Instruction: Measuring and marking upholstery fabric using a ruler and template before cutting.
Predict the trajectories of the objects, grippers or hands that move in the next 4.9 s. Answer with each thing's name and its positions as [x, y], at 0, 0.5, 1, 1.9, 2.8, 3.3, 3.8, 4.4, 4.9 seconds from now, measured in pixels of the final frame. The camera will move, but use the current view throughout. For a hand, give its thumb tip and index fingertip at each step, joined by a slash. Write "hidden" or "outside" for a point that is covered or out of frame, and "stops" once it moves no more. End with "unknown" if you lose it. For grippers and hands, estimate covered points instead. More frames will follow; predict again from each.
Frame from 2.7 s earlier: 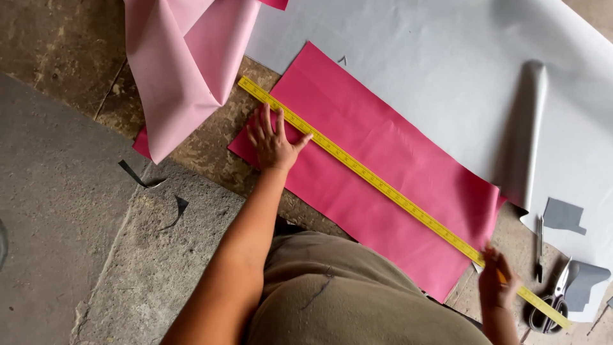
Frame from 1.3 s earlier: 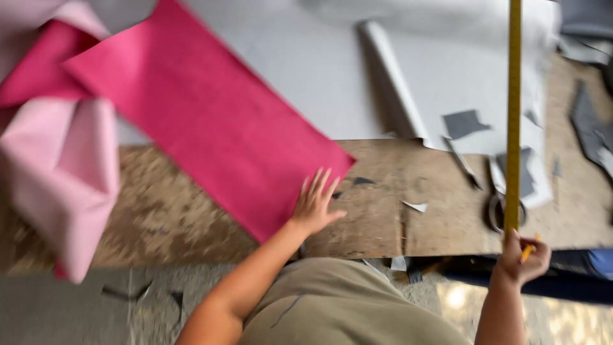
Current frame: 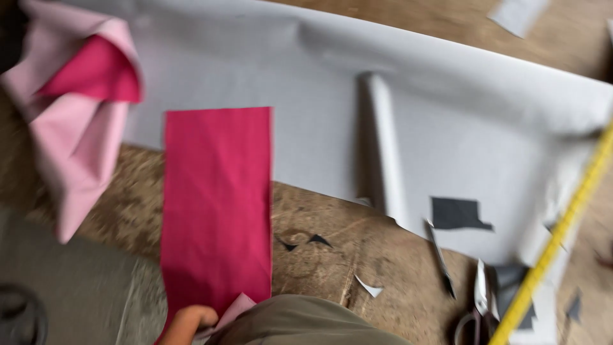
black trapezoid template: hidden hidden hidden [219, 180] [206, 126] [207, 124] [209, 124] [219, 126] [225, 128]
yellow-orange pencil: hidden hidden hidden [261, 189] [248, 139] [248, 137] [251, 137] stops

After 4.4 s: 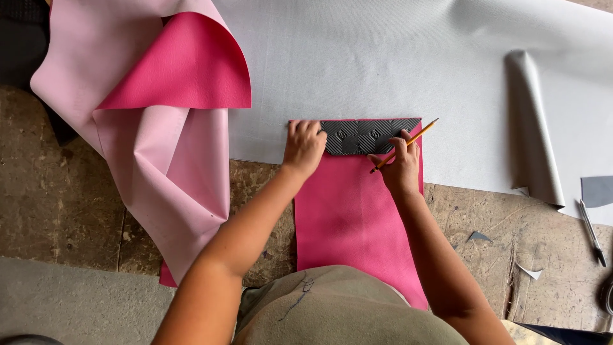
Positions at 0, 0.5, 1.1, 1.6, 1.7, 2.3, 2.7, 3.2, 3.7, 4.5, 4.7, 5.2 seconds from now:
yellow-orange pencil: [405, 146] [406, 146] [410, 145] [410, 145] [422, 151] [330, 155] [352, 168] [373, 170] [370, 162] [403, 165] [370, 165] [447, 141]
left hand: [325, 140]/[324, 137] [328, 133]/[357, 127] [347, 139]/[358, 127] [326, 141]/[358, 129] [326, 140]/[357, 129] [343, 141]/[354, 133] [362, 130]/[355, 125] [357, 132]/[351, 127] [357, 130]/[370, 128] [367, 134]/[382, 135] [378, 137]/[376, 130] [378, 135]/[379, 136]
right hand: [368, 155]/[392, 140] [370, 154]/[393, 139] [373, 153]/[396, 140] [379, 151]/[400, 139] [396, 147]/[410, 135] [312, 146]/[312, 143] [341, 161]/[340, 162] [365, 168]/[359, 168] [357, 163]/[354, 159] [387, 160]/[387, 163] [358, 163]/[359, 166] [431, 137]/[430, 135]

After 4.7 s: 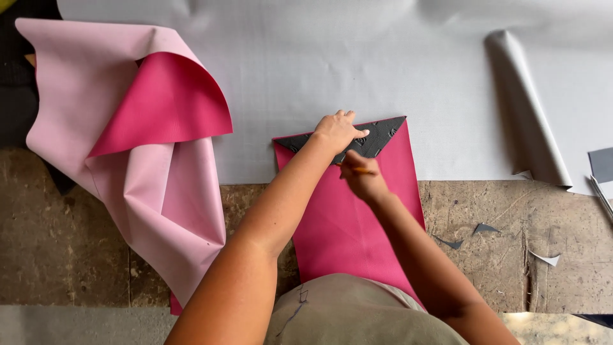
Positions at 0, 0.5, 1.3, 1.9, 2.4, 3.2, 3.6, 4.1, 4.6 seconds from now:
black trapezoid template: [345, 145] [345, 145] [345, 145] [345, 145] [342, 142] [347, 192] [342, 153] [342, 148] [342, 147]
yellow-orange pencil: [357, 169] [432, 132] [424, 141] [409, 140] [435, 121] [420, 215] [415, 169] [416, 165] [417, 165]
left hand: [363, 138]/[361, 131] [363, 136]/[365, 136] [356, 139]/[362, 138] [356, 140]/[363, 138] [330, 150]/[346, 126] [302, 212]/[303, 200] [296, 177]/[297, 169] [297, 172]/[298, 163] [298, 171]/[298, 162]
right hand: [345, 168]/[346, 171] [415, 131]/[414, 129] [403, 138]/[398, 142] [399, 142]/[397, 149] [425, 103]/[422, 102] [402, 203]/[407, 201] [398, 161]/[403, 157] [400, 155]/[404, 153] [400, 155]/[406, 152]

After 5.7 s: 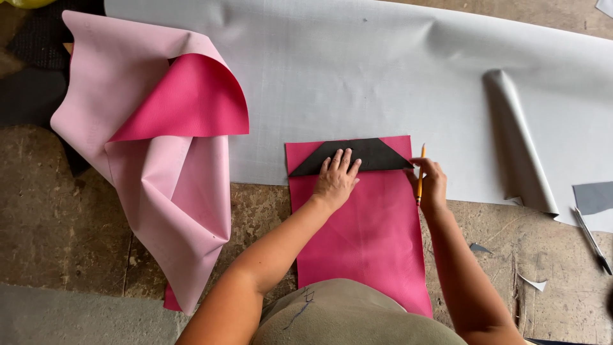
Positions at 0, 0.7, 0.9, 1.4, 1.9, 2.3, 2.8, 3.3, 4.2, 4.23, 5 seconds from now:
yellow-orange pencil: [420, 175] [308, 151] [335, 126] [357, 122] [422, 155] [311, 151] [309, 151] [307, 166] [424, 162] [427, 165] [401, 146]
right hand: [407, 168]/[409, 160] [295, 163]/[309, 156] [320, 143]/[319, 143] [343, 130]/[340, 129] [401, 144]/[396, 142] [304, 158]/[305, 156] [306, 157]/[309, 160] [326, 148]/[326, 144] [405, 158]/[405, 161] [408, 161]/[408, 163] [389, 147]/[390, 153]

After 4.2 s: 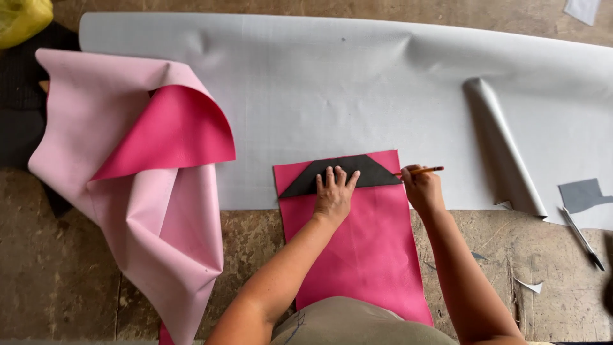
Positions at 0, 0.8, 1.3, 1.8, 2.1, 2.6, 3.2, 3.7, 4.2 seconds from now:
black trapezoid template: [341, 174] [341, 174] [352, 208] [357, 245] [349, 219] [349, 212] stops
yellow-orange pencil: [419, 171] [391, 153] [452, 228] [404, 256] [392, 221] [391, 210] [389, 209] stops
left hand: [345, 191]/[357, 173] [343, 189]/[355, 173] [335, 215]/[339, 187] [305, 255]/[304, 240] [293, 217]/[291, 207] [294, 211]/[291, 201] [293, 210]/[290, 200] [293, 208]/[289, 200] [324, 207]/[334, 207]
right hand: [399, 168]/[400, 170] [380, 156]/[381, 161] [447, 217]/[445, 211] [381, 263]/[397, 242] [371, 236]/[385, 208] [373, 226]/[384, 198] stops

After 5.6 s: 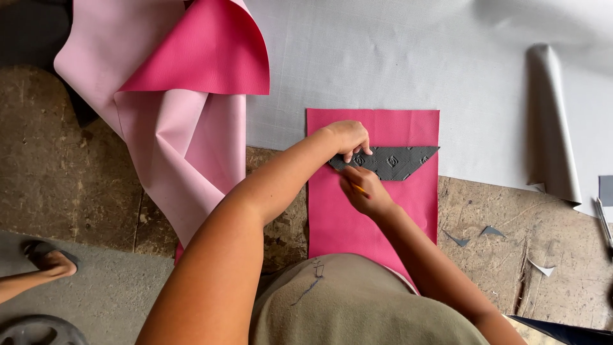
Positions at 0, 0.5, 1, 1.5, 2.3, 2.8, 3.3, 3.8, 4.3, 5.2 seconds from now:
yellow-orange pencil: [356, 186] [357, 185] [390, 204] [416, 190] [467, 171] [463, 163] [460, 157] [444, 176] [431, 190] [337, 175]
left hand: [348, 165]/[366, 157] [357, 165]/[357, 158] [376, 161]/[373, 154] [378, 160]/[374, 159] [396, 166]/[400, 164] [393, 163]/[405, 167] [393, 163]/[406, 167] [394, 164]/[406, 168] [362, 165]/[390, 158] [345, 161]/[367, 158]
right hand: [341, 180]/[342, 181] [342, 179]/[349, 182] [376, 197]/[372, 190] [399, 187]/[396, 183] [449, 166]/[448, 160] [447, 155]/[439, 154] [439, 158]/[430, 161] [429, 163]/[425, 167] [405, 181]/[409, 181] [324, 165]/[328, 166]

